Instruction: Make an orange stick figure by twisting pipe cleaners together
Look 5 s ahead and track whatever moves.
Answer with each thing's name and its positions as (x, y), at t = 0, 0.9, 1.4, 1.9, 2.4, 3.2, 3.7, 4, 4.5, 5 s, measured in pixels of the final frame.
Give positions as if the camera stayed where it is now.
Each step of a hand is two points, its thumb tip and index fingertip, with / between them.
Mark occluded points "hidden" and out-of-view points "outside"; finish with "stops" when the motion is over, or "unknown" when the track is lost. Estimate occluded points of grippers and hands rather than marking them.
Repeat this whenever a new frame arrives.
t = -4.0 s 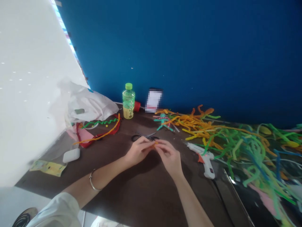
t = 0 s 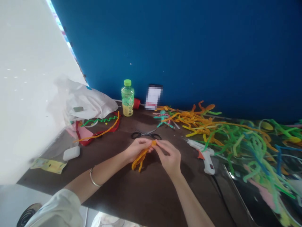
orange pipe cleaner figure with round head: (143, 154) (143, 146) (142, 144) (143, 141) (140, 134) (137, 132) (135, 131) (133, 131) (138, 130) (143, 134)
orange pipe cleaner: (103, 133) (103, 133) (103, 133) (103, 133) (103, 133) (103, 133) (103, 133) (107, 128) (135, 104) (149, 135)
left hand: (152, 142)/(153, 144) (147, 136)/(150, 136) (143, 134)/(148, 133) (144, 132)/(148, 130) (141, 129)/(142, 133) (138, 126)/(137, 131) unknown
right hand: (156, 146)/(154, 141) (159, 141)/(155, 140) (152, 144)/(149, 145) (155, 143)/(150, 143) (148, 146)/(149, 146) (139, 156)/(136, 155) (98, 142)/(99, 142) (87, 138)/(90, 137) (138, 111)/(131, 97) (153, 138)/(150, 133)

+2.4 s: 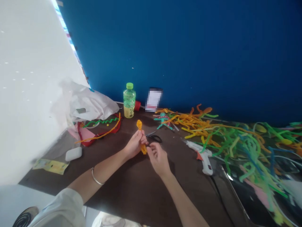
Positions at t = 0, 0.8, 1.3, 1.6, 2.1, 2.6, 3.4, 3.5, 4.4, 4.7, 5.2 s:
orange pipe cleaner figure with round head: (141, 136) (138, 134) (136, 133) (134, 132) (139, 132) (143, 135) (141, 135) (139, 134) (141, 140) (143, 140) (147, 143)
orange pipe cleaner: (105, 134) (105, 134) (105, 134) (109, 130) (137, 107) (150, 136) (153, 139) (161, 133) (163, 138) (164, 137) (167, 137)
right hand: (149, 147)/(149, 147) (140, 157)/(137, 156) (100, 143)/(101, 143) (89, 139)/(92, 139) (141, 114)/(135, 100) (153, 139)/(151, 135) (156, 142)/(155, 145) (165, 138)/(162, 142) (152, 143)/(152, 135) (164, 140)/(162, 136) (157, 144)/(152, 140)

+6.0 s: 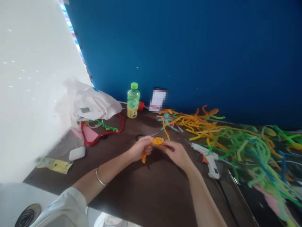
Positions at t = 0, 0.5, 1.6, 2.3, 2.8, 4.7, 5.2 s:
orange pipe cleaner figure with round head: (151, 146) (156, 147) (148, 144) (150, 148) (151, 148) (144, 139) (145, 140)
orange pipe cleaner: (167, 135) (173, 121) (167, 132) (168, 133) (170, 133) (165, 130) (165, 130)
left hand: (154, 139)/(150, 143) (158, 142)/(155, 149) (150, 135)/(147, 141) (154, 139)/(154, 147) (154, 139)/(157, 136) (146, 132)/(147, 131) (146, 133)/(146, 130)
right hand: (161, 146)/(158, 146) (160, 137)/(161, 141) (153, 139)/(152, 139) (156, 142)/(153, 145) (157, 143)/(153, 139) (173, 143)/(165, 133) unknown

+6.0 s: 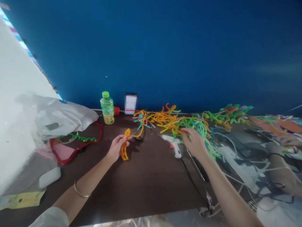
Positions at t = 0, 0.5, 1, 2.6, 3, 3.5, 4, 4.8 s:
orange pipe cleaner: hidden hidden (158, 107) (170, 118) (181, 103) (167, 157) (156, 163) (147, 149)
right hand: (183, 133)/(179, 131) (163, 124)/(158, 122) (166, 111)/(166, 112) (179, 114)/(178, 117) (187, 106)/(188, 96) (149, 123)/(144, 119) (135, 144)/(133, 142) (137, 154)/(132, 150)

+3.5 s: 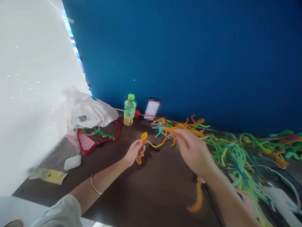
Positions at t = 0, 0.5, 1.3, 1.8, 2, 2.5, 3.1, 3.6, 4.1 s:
orange pipe cleaner: (162, 143) (163, 144) (162, 143) (163, 143) (163, 143) (172, 147) (168, 146) (168, 146) (174, 148)
orange pipe cleaner: (199, 183) (174, 182) (167, 162) (123, 149) (120, 149) (121, 151) (121, 150) stops
left hand: (143, 142)/(144, 144) (145, 144)/(144, 146) (142, 141)/(142, 142) (142, 142)/(140, 141) (142, 141)/(140, 142) (148, 147)/(145, 148) stops
right hand: (178, 136)/(171, 130) (153, 152)/(150, 150) (154, 165)/(151, 159) (148, 167)/(137, 158) (156, 156)/(155, 147) (158, 152)/(156, 149) (157, 154)/(156, 152) (158, 155)/(157, 152) (159, 154)/(159, 151)

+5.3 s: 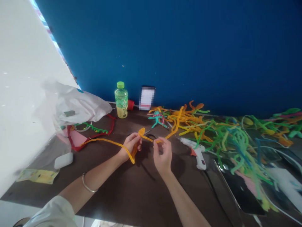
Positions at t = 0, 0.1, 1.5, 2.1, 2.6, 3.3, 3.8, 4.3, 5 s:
orange pipe cleaner figure with round head: (137, 143) (137, 143) (134, 140) (138, 142) (137, 142) (137, 143) (139, 144) (130, 138) (129, 132)
orange pipe cleaner: (170, 135) (170, 135) (154, 129) (166, 133) (170, 135) (169, 134) (173, 138) (151, 128) (146, 125)
orange pipe cleaner: (112, 142) (112, 142) (112, 143) (113, 144) (112, 144) (111, 143) (111, 144) (111, 142) (111, 151)
left hand: (141, 136)/(139, 138) (142, 136)/(139, 139) (136, 132)/(133, 133) (140, 136)/(139, 136) (141, 136)/(138, 137) (141, 135)/(139, 137) (143, 138)/(141, 139) (132, 130)/(131, 131) (135, 141)/(139, 132)
right hand: (156, 143)/(159, 138) (156, 143)/(159, 138) (155, 144)/(152, 140) (157, 140)/(160, 136) (156, 141)/(159, 140) (156, 140)/(157, 140) (151, 143)/(150, 142) (158, 140)/(157, 136) (177, 116)/(175, 113)

